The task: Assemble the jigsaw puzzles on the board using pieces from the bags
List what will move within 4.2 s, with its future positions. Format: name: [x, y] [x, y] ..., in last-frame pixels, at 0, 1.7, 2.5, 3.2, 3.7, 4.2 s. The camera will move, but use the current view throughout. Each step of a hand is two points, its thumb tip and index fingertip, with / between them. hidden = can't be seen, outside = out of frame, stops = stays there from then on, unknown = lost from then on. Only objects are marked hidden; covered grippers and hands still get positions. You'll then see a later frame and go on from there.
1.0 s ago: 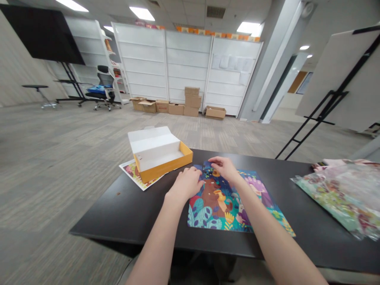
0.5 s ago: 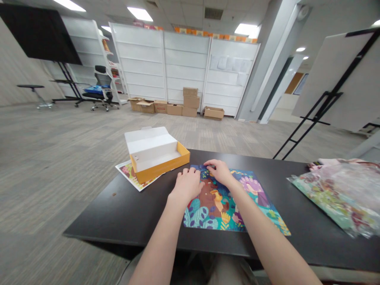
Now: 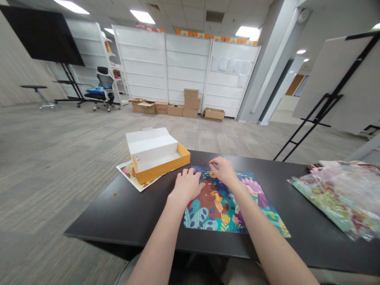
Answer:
clear plastic puzzle bag: [340, 200] [371, 193] [224, 156] [233, 200] [234, 199] [230, 193]
left hand: [204, 183]/[200, 175] [200, 192]/[200, 182] [209, 163]/[205, 155] [214, 186]/[211, 176] [224, 182]/[218, 176] [216, 175]/[212, 172]
right hand: [210, 166]/[208, 166] [367, 196]/[371, 201] [231, 175]/[227, 172] [229, 189]/[224, 183] unknown

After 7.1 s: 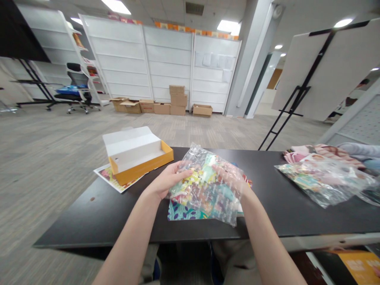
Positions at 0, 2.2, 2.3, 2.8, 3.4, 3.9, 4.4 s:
clear plastic puzzle bag: [207, 186] [209, 182] [209, 181] [210, 178] [203, 167] [184, 141] [194, 145]
right hand: [213, 166]/[212, 169] [200, 179]/[200, 168] [201, 178]/[200, 171] [195, 185]/[191, 181] [210, 173]/[211, 162] [221, 162]/[223, 157] [187, 176]/[184, 172]

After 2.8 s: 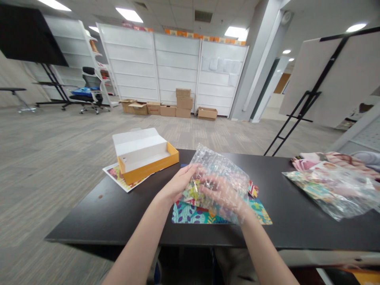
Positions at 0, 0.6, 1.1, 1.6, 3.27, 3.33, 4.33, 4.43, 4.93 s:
clear plastic puzzle bag: [216, 182] [210, 170] [191, 144] [201, 148] [326, 183] [327, 183] [329, 187] stops
left hand: [200, 166]/[203, 166] [185, 156]/[191, 153] [157, 149]/[163, 141] [167, 151]/[172, 143] [193, 158]/[192, 155] [196, 160]/[194, 157] [203, 171]/[204, 173] [201, 172]/[202, 173] [198, 175]/[199, 175]
right hand: [200, 188]/[197, 184] [216, 177]/[218, 166] [228, 167]/[229, 161] [193, 178]/[190, 175] [335, 192]/[360, 189] [337, 193]/[376, 195] [228, 173]/[227, 174] [221, 173]/[220, 173] [211, 177]/[210, 172]

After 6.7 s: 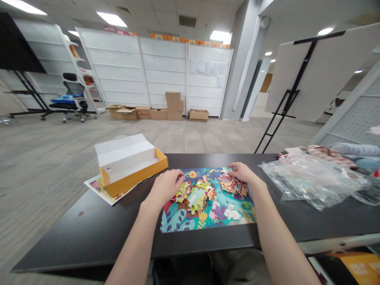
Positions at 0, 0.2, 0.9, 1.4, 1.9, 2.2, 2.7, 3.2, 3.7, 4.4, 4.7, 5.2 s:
bunch of red and pink puzzle pieces: [233, 185] [233, 185] [233, 185] [233, 185] [233, 185] [233, 185] [233, 185] [233, 185] [230, 184] [208, 177] [206, 178] [204, 178]
bunch of yellow-green puzzle pieces: [195, 196] [195, 196] [195, 196] [195, 196] [195, 196] [195, 196] [195, 196] [200, 197] [200, 198] [197, 198] [194, 198] [189, 201]
red patterned puzzle piece: hidden hidden hidden [242, 187] [250, 184] [252, 186] [248, 181] hidden hidden [252, 187] stops
left hand: [183, 177]/[183, 178] [183, 177]/[183, 179] [191, 180]/[190, 182] [191, 180]/[190, 184] [190, 184]/[190, 187] [191, 183]/[190, 187] [201, 190]/[194, 188] [203, 212]/[200, 190] [200, 213]/[200, 194] [200, 214]/[200, 195] [201, 218]/[200, 198] [201, 186]/[197, 180]
right hand: [228, 173]/[227, 168] [229, 173]/[227, 168] [238, 176]/[239, 170] [239, 195]/[239, 185] [249, 191]/[247, 180] [251, 188]/[250, 179] [245, 187]/[244, 175] [234, 180]/[233, 171] [228, 187]/[225, 179] [209, 180]/[210, 175] [208, 179]/[209, 176] [211, 168]/[206, 166]

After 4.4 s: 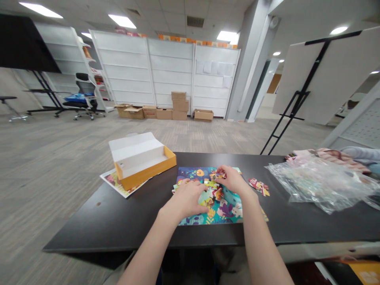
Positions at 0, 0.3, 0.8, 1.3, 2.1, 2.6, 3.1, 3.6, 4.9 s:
bunch of yellow-green puzzle pieces: [208, 194] [205, 194] [200, 197] stops
left hand: [208, 211]/[208, 193] [209, 214]/[207, 195] [209, 183]/[206, 178] [200, 169]/[196, 164] [180, 170]/[181, 165] [179, 173]/[178, 170] [183, 171]/[181, 168] [183, 170]/[183, 167] [198, 185]/[198, 180]
right hand: [216, 179]/[217, 174] [215, 177]/[216, 175] [219, 166]/[214, 164] [220, 174]/[213, 165] [224, 173]/[222, 170] [232, 174]/[231, 171] [238, 189]/[236, 184] [247, 187]/[250, 183] [252, 193]/[252, 187]

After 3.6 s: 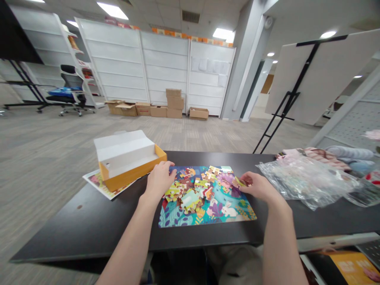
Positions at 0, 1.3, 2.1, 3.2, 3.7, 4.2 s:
yellow-green patterned puzzle piece: hidden hidden hidden [207, 184] [204, 190] [222, 189]
left hand: [174, 170]/[173, 166] [188, 185]/[188, 180] [193, 218]/[194, 198] [189, 219]/[190, 200] [187, 218]/[189, 200] [193, 218]/[191, 200]
right hand: [238, 186]/[241, 182] [242, 192]/[242, 186] [207, 200]/[206, 193] [204, 189]/[203, 182] [204, 196]/[199, 187] [223, 195]/[219, 189]

